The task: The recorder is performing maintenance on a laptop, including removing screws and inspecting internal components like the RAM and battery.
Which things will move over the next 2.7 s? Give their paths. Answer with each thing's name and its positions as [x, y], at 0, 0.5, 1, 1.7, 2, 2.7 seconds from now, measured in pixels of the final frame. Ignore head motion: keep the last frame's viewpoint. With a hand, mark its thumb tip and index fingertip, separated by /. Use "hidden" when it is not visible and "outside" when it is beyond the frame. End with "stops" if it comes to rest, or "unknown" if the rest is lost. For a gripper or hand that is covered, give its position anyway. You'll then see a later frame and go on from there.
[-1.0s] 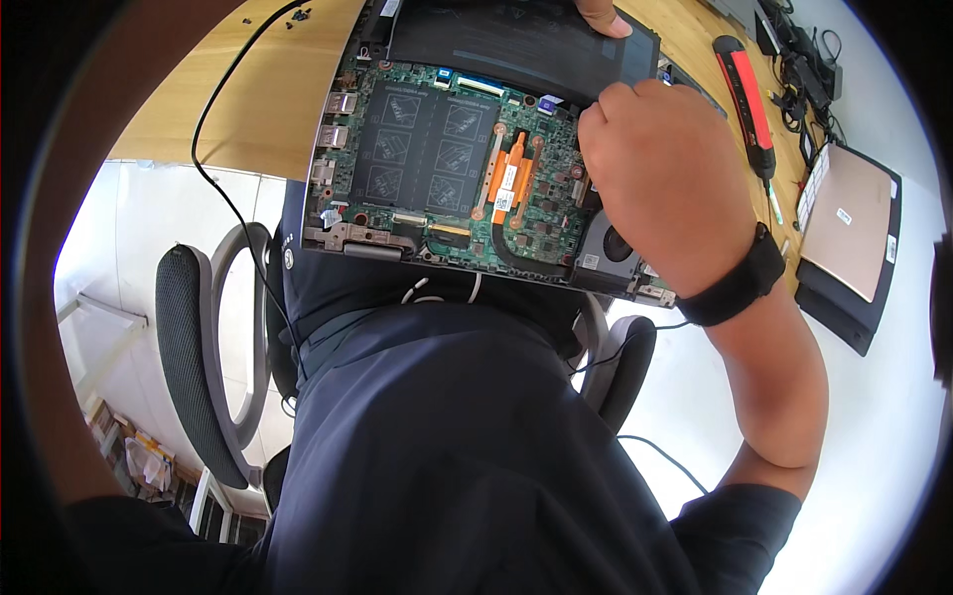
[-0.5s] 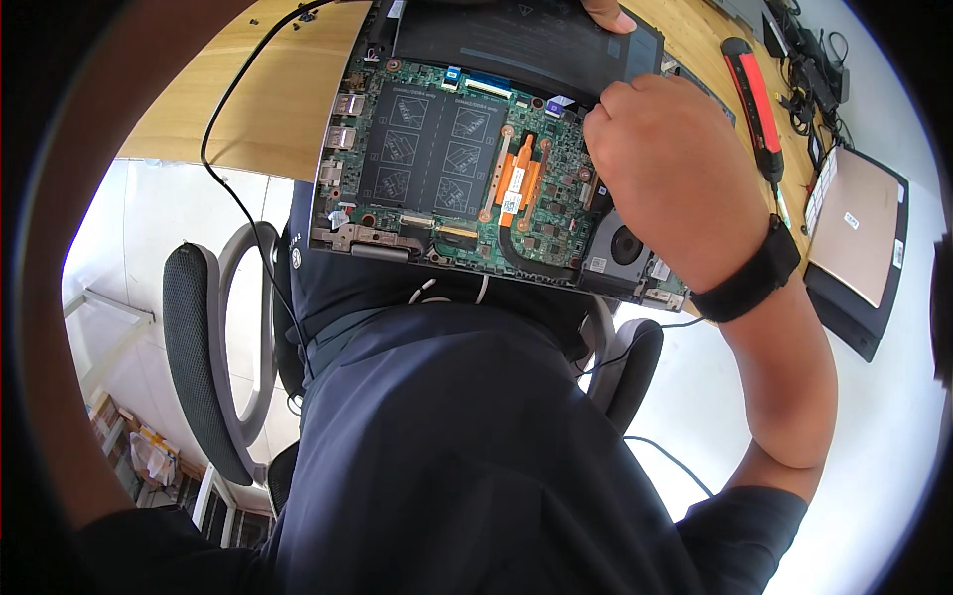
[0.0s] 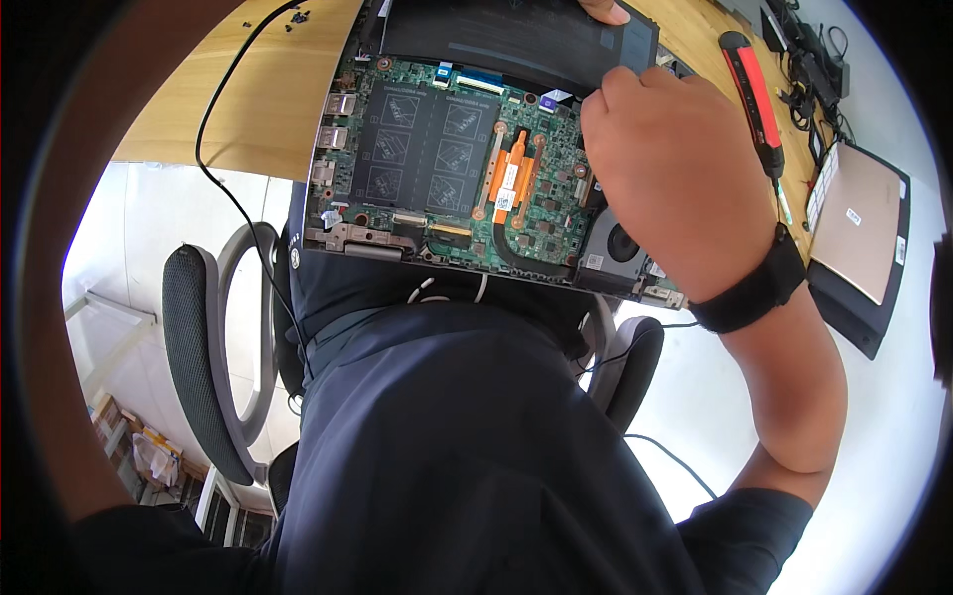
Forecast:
black Dell laptop battery: [518, 30] [516, 33] [512, 33] [520, 38] [519, 37] outside
left hand: [631, 32]/[565, 14] [626, 25]/[558, 8] [615, 28]/[549, 10] [622, 25]/[560, 20] [628, 8]/[566, 8] unknown
right hand: [628, 142]/[620, 131] [607, 133]/[606, 130] [632, 138]/[638, 144] [629, 138]/[627, 150] [626, 145]/[625, 155] [663, 157]/[655, 173]

